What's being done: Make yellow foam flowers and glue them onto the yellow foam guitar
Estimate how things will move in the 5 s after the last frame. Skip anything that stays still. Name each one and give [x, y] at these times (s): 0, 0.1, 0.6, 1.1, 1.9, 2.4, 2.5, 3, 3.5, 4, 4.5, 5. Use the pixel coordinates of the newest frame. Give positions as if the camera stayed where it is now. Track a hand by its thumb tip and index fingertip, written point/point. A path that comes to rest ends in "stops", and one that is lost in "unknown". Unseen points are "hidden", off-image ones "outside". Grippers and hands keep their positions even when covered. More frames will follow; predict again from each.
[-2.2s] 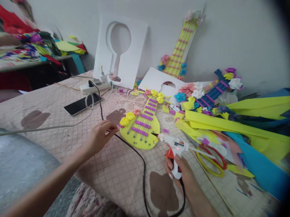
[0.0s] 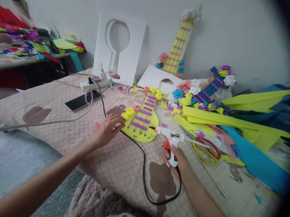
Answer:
white hot glue gun with black cord: [173, 139] [173, 139] [178, 141] [195, 152] [193, 139] [194, 140] [194, 141] [197, 140] [197, 142] [197, 140] stops
yellow foam guitar with wide purple frets: [142, 119] [142, 119] [142, 119] [142, 119] [142, 119] [142, 119] [142, 119] [141, 118] [139, 109] [144, 88] [145, 88] [146, 85]
left hand: [125, 125]/[124, 127] [121, 128]/[121, 130] [108, 141]/[101, 151] [157, 160]/[155, 164] [178, 141]/[171, 141] [172, 139]/[162, 145] [173, 143]/[163, 147] [162, 104]/[155, 94] [158, 91]/[155, 74] [161, 72]/[158, 54] [164, 75]/[159, 60] [157, 86]/[157, 88]
right hand: [172, 145]/[169, 155] [172, 145]/[168, 153] [178, 147]/[171, 152] [193, 159]/[187, 167] [190, 143]/[184, 149] [190, 143]/[184, 148] [190, 143]/[184, 147] [192, 143]/[187, 149] [191, 143]/[184, 145] [193, 142]/[186, 149] [193, 141]/[183, 144] [191, 142]/[183, 147]

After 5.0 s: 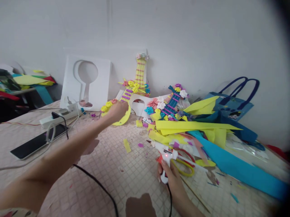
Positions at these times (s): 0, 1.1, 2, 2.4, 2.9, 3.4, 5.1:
white hot glue gun with black cord: [167, 156] [141, 128] stops
left hand: [125, 110]/[126, 111] [126, 143]/[127, 149] [128, 140]/[126, 143] [123, 141]/[122, 149] [122, 144]/[126, 143] [122, 142]/[121, 148] [112, 133]/[112, 128]
right hand: [162, 160]/[159, 167] [139, 139]/[141, 134] [138, 137]/[140, 138] [139, 136]/[141, 133] [142, 137]/[143, 133] [144, 138]/[145, 136] [142, 138]/[143, 136]

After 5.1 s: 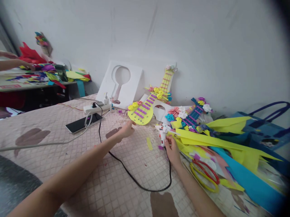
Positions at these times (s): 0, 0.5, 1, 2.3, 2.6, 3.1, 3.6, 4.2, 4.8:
left hand: [137, 129]/[136, 125] [136, 120]/[135, 117] unknown
right hand: [165, 140]/[165, 138] [166, 140]/[165, 138] [166, 140]/[165, 139] [166, 139]/[165, 138] [166, 140]/[165, 138] [166, 140]/[165, 138] [166, 140]/[165, 138] [172, 144]/[172, 142] [160, 152]/[160, 145]

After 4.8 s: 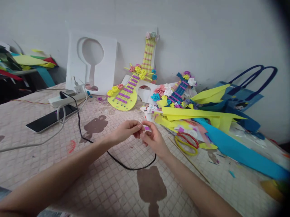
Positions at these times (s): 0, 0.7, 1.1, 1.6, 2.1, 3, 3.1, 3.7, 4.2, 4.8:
left hand: [144, 127]/[144, 133] [130, 119]/[130, 121] [143, 132]/[140, 134] [135, 125]/[135, 128] [135, 124]/[129, 130] [128, 125]/[130, 123] [128, 125]/[130, 126] [142, 137]/[139, 137] [136, 127]/[132, 133] [137, 126]/[133, 131]
right hand: [142, 134]/[143, 126] [151, 125]/[147, 133] [153, 124]/[143, 128] [157, 120]/[148, 125] [150, 126]/[150, 129] [160, 125]/[158, 122] [162, 124]/[160, 125] [142, 135]/[139, 138] [148, 132]/[148, 132] [183, 129]/[182, 131]

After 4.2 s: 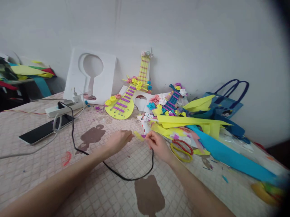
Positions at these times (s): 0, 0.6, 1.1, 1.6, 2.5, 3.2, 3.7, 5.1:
white hot glue gun with black cord: [145, 121] [145, 121] [145, 120] [143, 112] [141, 114] stops
long folded yellow foam sheet: [189, 121] [189, 121] [189, 121] [189, 121] [188, 120] [187, 121] [202, 113] [135, 141]
left hand: [133, 136]/[130, 142] [134, 134]/[131, 140] [139, 140]/[132, 147] [140, 144]/[136, 148] [138, 161]/[142, 142] [139, 146]/[140, 142] [139, 139]/[139, 137] [106, 130]/[107, 133]
right hand: [146, 140]/[145, 140] [177, 136]/[177, 139] [150, 131]/[152, 129] [141, 120]/[142, 119] [174, 123]/[174, 119] [182, 118]/[180, 118] [201, 113]/[196, 111] [189, 143]/[184, 141]

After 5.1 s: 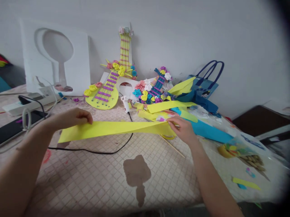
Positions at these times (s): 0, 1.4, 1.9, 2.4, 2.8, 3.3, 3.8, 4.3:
long folded yellow foam sheet: [120, 128] [113, 169] [113, 169] [113, 169] [120, 168] [114, 163] [116, 147] [111, 147]
left hand: [88, 122]/[90, 125] [87, 155]/[90, 154] [80, 123]/[81, 126] unknown
right hand: [171, 123]/[166, 122] [125, 108]/[127, 105] [130, 107]/[132, 104] [138, 115]/[138, 114] [163, 172]/[151, 153] [165, 161]/[158, 148] [170, 141]/[166, 137] [161, 152]/[156, 144]

